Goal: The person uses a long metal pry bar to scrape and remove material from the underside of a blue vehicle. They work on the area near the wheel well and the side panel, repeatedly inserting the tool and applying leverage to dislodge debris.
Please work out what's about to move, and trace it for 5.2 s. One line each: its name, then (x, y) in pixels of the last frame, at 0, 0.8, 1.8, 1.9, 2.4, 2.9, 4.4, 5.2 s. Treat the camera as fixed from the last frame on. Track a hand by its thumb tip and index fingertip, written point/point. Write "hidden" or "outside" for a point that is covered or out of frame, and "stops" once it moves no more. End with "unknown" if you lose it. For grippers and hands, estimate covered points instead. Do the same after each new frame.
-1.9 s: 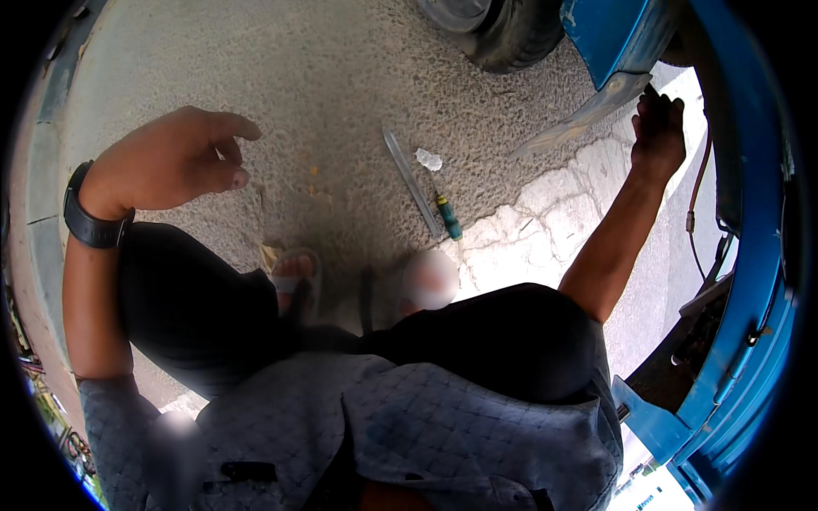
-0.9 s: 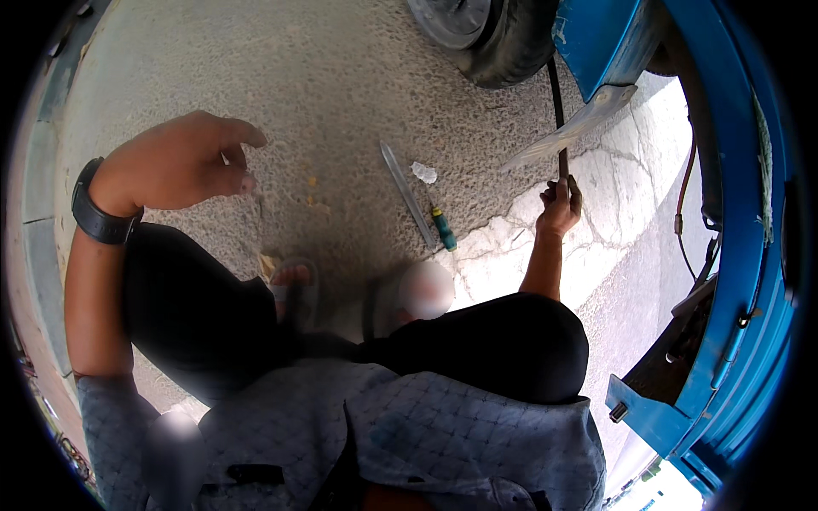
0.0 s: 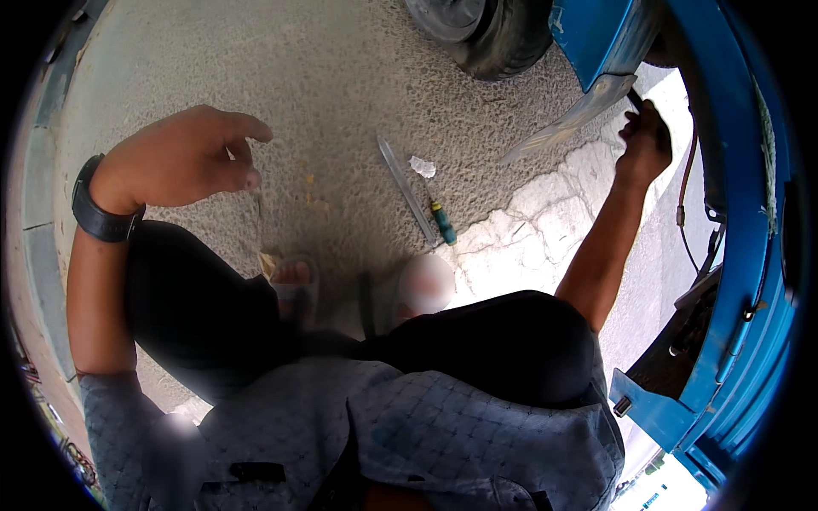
long black metal bar: (634, 97) (647, 76) (558, 105) (600, 126) (554, 114) (621, 121) (556, 109) (573, 100)
left hand: (241, 180)/(258, 135) (237, 180)/(255, 138) (248, 181)/(261, 136) (254, 180)/(264, 137) (256, 181)/(270, 134) (258, 184)/(269, 137) (270, 183)/(284, 136) (275, 185)/(290, 138)
right hand: (642, 104)/(637, 103) (661, 87)/(651, 89) (573, 166)/(574, 161) (613, 142)/(610, 141) (568, 175)/(566, 171) (627, 136)/(621, 134) (574, 170)/(577, 165) (602, 158)/(598, 157)

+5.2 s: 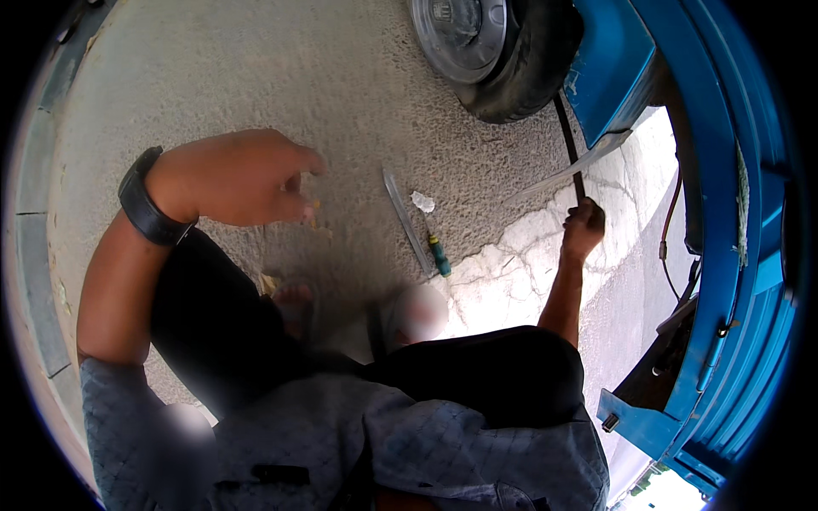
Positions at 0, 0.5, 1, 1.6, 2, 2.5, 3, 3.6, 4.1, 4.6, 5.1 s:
long black metal bar: (570, 146) (556, 160) (627, 147) (644, 131) (553, 153) (570, 152) (640, 134) (642, 137) (573, 145) (554, 162) (621, 163)
right hand: (593, 201)/(590, 199) (569, 217)/(565, 214) (638, 163)/(624, 171) (655, 145)/(648, 142) (559, 204)/(559, 201) (578, 205)/(577, 202) (651, 149)/(646, 147) (653, 147)/(644, 148) (590, 200)/(589, 198) (559, 217)/(559, 215) (623, 183)/(620, 182)

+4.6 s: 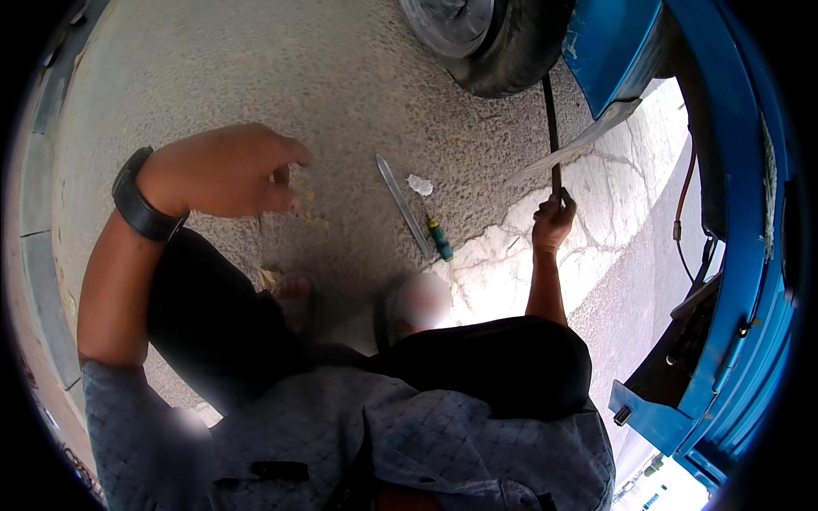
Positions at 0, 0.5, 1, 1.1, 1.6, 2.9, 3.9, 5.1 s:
long black metal bar: (553, 133) (624, 130) (647, 99) (644, 104) (635, 121) (613, 129) (554, 137) (627, 121)
right hand: (562, 190)/(563, 189) (628, 152)/(624, 151) (660, 117)/(655, 115) (655, 118)/(650, 117) (650, 139)/(643, 133) (637, 117)/(631, 119) (563, 188)/(561, 180) (643, 129)/(637, 122)

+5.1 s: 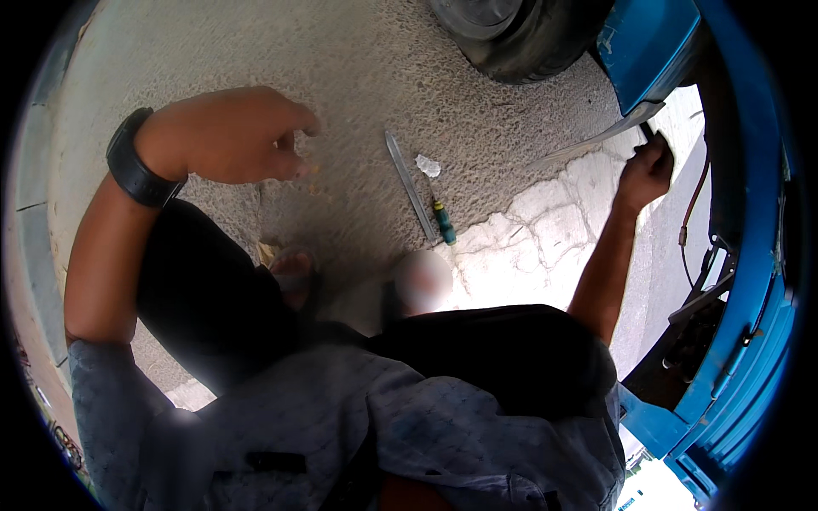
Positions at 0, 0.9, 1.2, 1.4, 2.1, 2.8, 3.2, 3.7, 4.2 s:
long black metal bar: (645, 130) (569, 135) (666, 111) (644, 142) (635, 147) (637, 147) (607, 98) (573, 130) (623, 149)
right hand: (661, 141)/(655, 133) (564, 194)/(566, 192) (676, 121)/(669, 114) (657, 152)/(652, 151) (646, 154)/(642, 151) (648, 159)/(646, 154) (630, 139)/(627, 139) (572, 182)/(576, 175) (630, 168)/(631, 165)

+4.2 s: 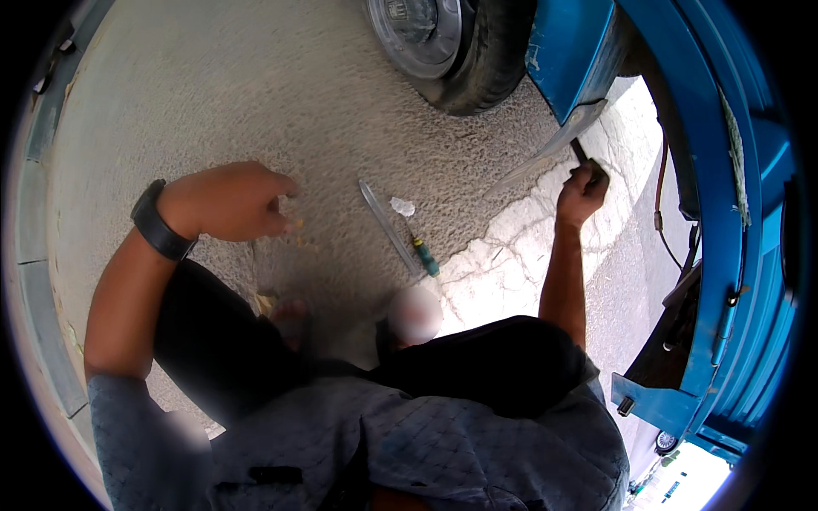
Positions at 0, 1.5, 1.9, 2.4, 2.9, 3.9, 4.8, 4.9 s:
long black metal bar: (578, 148) (526, 135) (614, 108) (613, 111) (537, 128) (615, 105) (533, 150) (529, 150)
right hand: (587, 164)/(588, 161) (540, 197)/(537, 195) (632, 114)/(623, 118) (631, 113)/(621, 118) (557, 179)/(551, 179) (630, 111)/(619, 114) (541, 202)/(531, 204) (543, 189)/(534, 192)

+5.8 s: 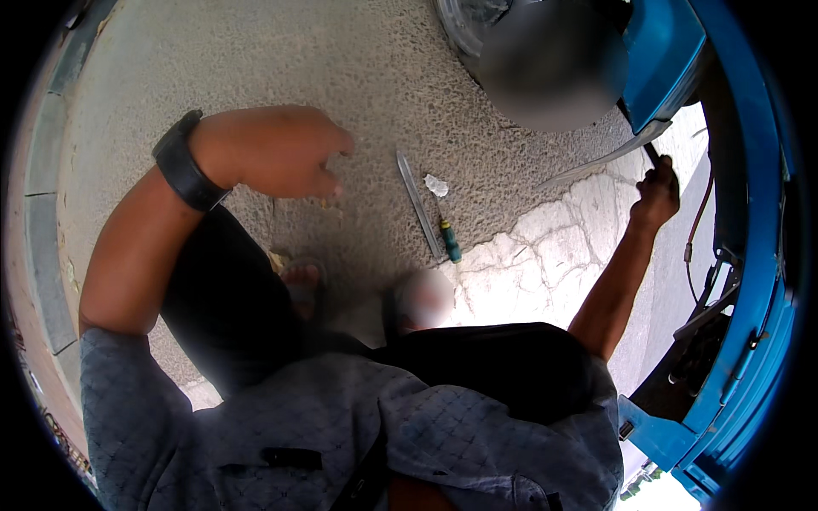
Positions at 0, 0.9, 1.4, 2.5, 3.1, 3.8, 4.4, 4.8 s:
long black metal bar: (649, 149) (658, 151) (665, 136) (580, 161) (605, 143) (606, 142) (663, 141) (617, 136)
right hand: (667, 158)/(656, 161) (671, 156)/(663, 155) (680, 135)/(669, 134) (583, 217)/(579, 210) (618, 206)/(615, 201) (617, 205)/(611, 201) (675, 144)/(671, 142) (641, 189)/(637, 184)

